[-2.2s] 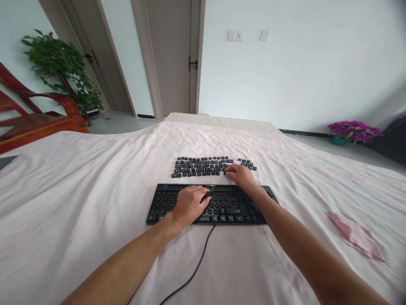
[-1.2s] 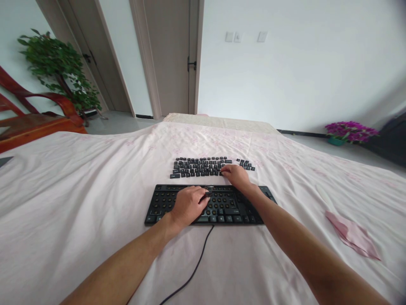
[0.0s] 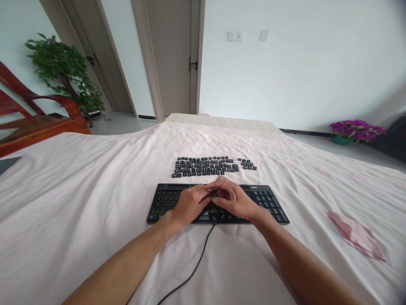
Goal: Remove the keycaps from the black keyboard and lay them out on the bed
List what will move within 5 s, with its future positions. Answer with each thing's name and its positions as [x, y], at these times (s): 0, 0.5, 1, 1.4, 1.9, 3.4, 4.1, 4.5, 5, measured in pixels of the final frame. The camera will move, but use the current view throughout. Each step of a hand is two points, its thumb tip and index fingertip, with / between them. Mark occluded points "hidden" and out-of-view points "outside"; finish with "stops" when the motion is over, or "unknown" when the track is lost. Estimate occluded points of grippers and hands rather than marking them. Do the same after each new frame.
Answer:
wire keycap puller with black handle: [214, 194] [229, 199] [227, 206] [227, 206] [229, 206] [207, 185] [208, 185] [215, 188] [242, 192]
small black keycap: hidden hidden hidden hidden [225, 209] [229, 173] stops
left hand: [212, 197]/[213, 197] [213, 202]/[217, 201] [217, 209]/[222, 207] [222, 213]/[222, 211] [226, 209]/[225, 211] [212, 191]/[213, 190] [212, 191]/[213, 190] [215, 194]/[214, 196] [220, 204]/[225, 203]
right hand: [214, 197]/[206, 188] [236, 194]/[229, 196] [228, 206]/[222, 208] [226, 206]/[221, 209] [230, 206]/[224, 208] [232, 173]/[231, 172] [231, 171]/[229, 170] [217, 190]/[214, 178] [246, 187]/[242, 192]

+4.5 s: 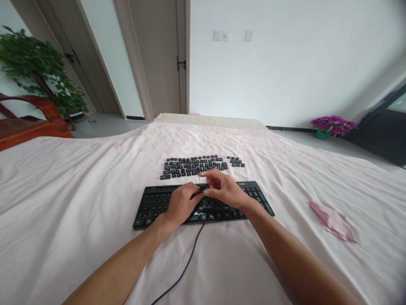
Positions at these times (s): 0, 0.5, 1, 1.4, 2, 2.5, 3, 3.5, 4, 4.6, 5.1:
wire keycap puller with black handle: [203, 187] [228, 189] [230, 194] [225, 199] [227, 204] [221, 192] [211, 189] [208, 195] [202, 191] [196, 182] [196, 183]
long black keycap: hidden hidden hidden hidden hidden [219, 199] [216, 196] [217, 197] [212, 193] [230, 173] [224, 173]
left hand: [203, 193]/[202, 195] [208, 202]/[213, 202] [213, 205]/[217, 203] [223, 211]/[220, 207] [225, 211]/[220, 212] [218, 200]/[218, 199] [215, 197]/[214, 195] [211, 197]/[213, 197] [205, 192]/[210, 192] [198, 188]/[202, 185] [200, 188]/[202, 186]
right hand: [204, 189]/[201, 177] [231, 184]/[229, 190] [233, 191]/[232, 185] [222, 198]/[222, 195] [222, 204]/[221, 207] [224, 193]/[221, 188] [219, 194]/[214, 194] [218, 196]/[215, 199] [214, 195]/[209, 193] [233, 174]/[230, 173] [229, 172]/[226, 172]

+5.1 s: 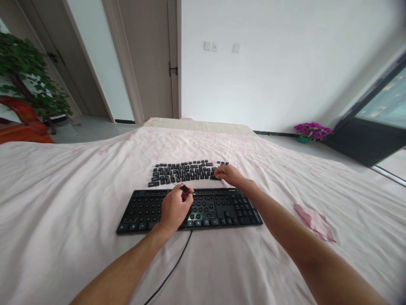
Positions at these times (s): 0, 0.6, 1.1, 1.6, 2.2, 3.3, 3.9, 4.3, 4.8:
wire keycap puller with black handle: [185, 189] [185, 189] [193, 194] [175, 203] [182, 247] [161, 212] [143, 220] [137, 220] [142, 217]
left hand: [188, 194]/[191, 192] [189, 194]/[192, 192] [193, 198]/[195, 197] [181, 197]/[182, 200] [157, 208]/[161, 188] [133, 211]/[139, 210] [128, 244]/[136, 226] [134, 233]/[134, 231] [130, 243]/[137, 224]
right hand: [218, 177]/[216, 176] [218, 174]/[215, 174] [205, 198]/[200, 184] [208, 195]/[202, 193] [186, 231]/[172, 222] [145, 218]/[146, 217] [129, 231]/[130, 230] [125, 232]/[129, 231] [130, 223]/[134, 224]

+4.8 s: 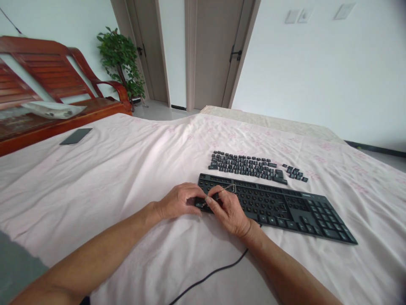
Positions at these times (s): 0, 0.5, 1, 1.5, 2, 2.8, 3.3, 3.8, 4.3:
wire keycap puller with black handle: [217, 197] [212, 197] [210, 199] [212, 196] [199, 180] [201, 192] [201, 191] [194, 180] [190, 176]
black keycap: [199, 204] [199, 204] [200, 200] [201, 196] [203, 192] [208, 193] [210, 190] [212, 183] [217, 175]
left hand: [204, 214]/[207, 200] [200, 217]/[206, 201] [204, 208]/[203, 203] [207, 202]/[205, 200] [203, 191]/[201, 190] [204, 193]/[206, 191] [204, 192]/[205, 191] [201, 184]/[203, 182] [196, 179]/[199, 179]
right hand: [208, 198]/[208, 200] [204, 201]/[204, 202] [203, 202]/[203, 203] [205, 199]/[205, 200] [205, 197]/[201, 188] [210, 193]/[204, 191] [214, 193]/[207, 188] [212, 187]/[212, 182] [222, 179]/[219, 176]

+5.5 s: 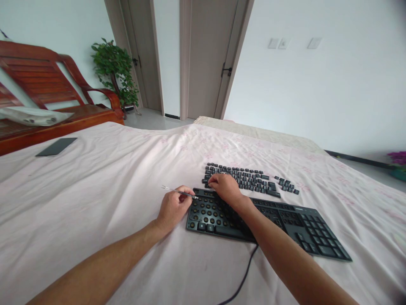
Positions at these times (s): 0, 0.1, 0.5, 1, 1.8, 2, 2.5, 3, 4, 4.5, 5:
wire keycap puller with black handle: [185, 194] [185, 194] [185, 194] [214, 205] [221, 217] [219, 219] [209, 218] [213, 223] [207, 201] [197, 196] [198, 208]
small black keycap: [202, 226] [202, 226] [202, 226] [202, 226] [202, 226] [202, 226] hidden hidden [206, 211] [204, 211] [208, 211]
left hand: [188, 198]/[194, 197] [188, 198]/[194, 197] [189, 199]/[195, 197] [208, 213]/[213, 209] [201, 236]/[208, 221] [199, 240]/[207, 222] [207, 231]/[202, 226] [205, 230]/[203, 227] [205, 214]/[203, 213] [203, 209]/[201, 208] [206, 215]/[206, 211]
right hand: [212, 184]/[210, 185] [211, 184]/[210, 185] [210, 181]/[207, 180] [220, 197]/[213, 203] [227, 211]/[222, 212] [222, 216]/[216, 217] [207, 215]/[203, 212] [205, 227]/[203, 230] [209, 213]/[207, 200] [207, 211]/[202, 205] [209, 214]/[204, 204]

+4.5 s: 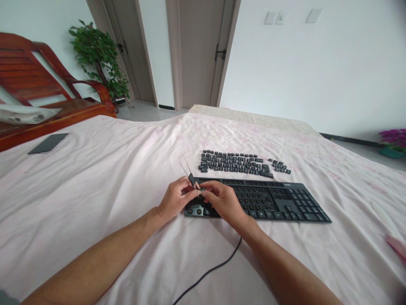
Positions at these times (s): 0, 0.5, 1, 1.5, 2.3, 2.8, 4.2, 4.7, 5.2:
wire keycap puller with black handle: [193, 180] [194, 191] [185, 179] [192, 184] [194, 185] [199, 188] [214, 207] [200, 210] [209, 206]
small black keycap: [200, 193] [204, 193] [210, 189] [211, 182] [211, 171] stops
left hand: [199, 191]/[197, 191] [203, 196]/[203, 192] [195, 183]/[194, 185] [199, 189]/[197, 188] [199, 191]/[198, 189] [203, 193]/[199, 193] [212, 216]/[205, 209] [205, 208]/[200, 212] [209, 212]/[205, 211]
right hand: [203, 193]/[199, 188] [205, 195]/[201, 187] [211, 191]/[205, 184] [218, 183]/[211, 180] [216, 171]/[213, 170] [216, 174]/[210, 170] [210, 205]/[204, 206] [199, 210]/[195, 208] [208, 202]/[203, 201]

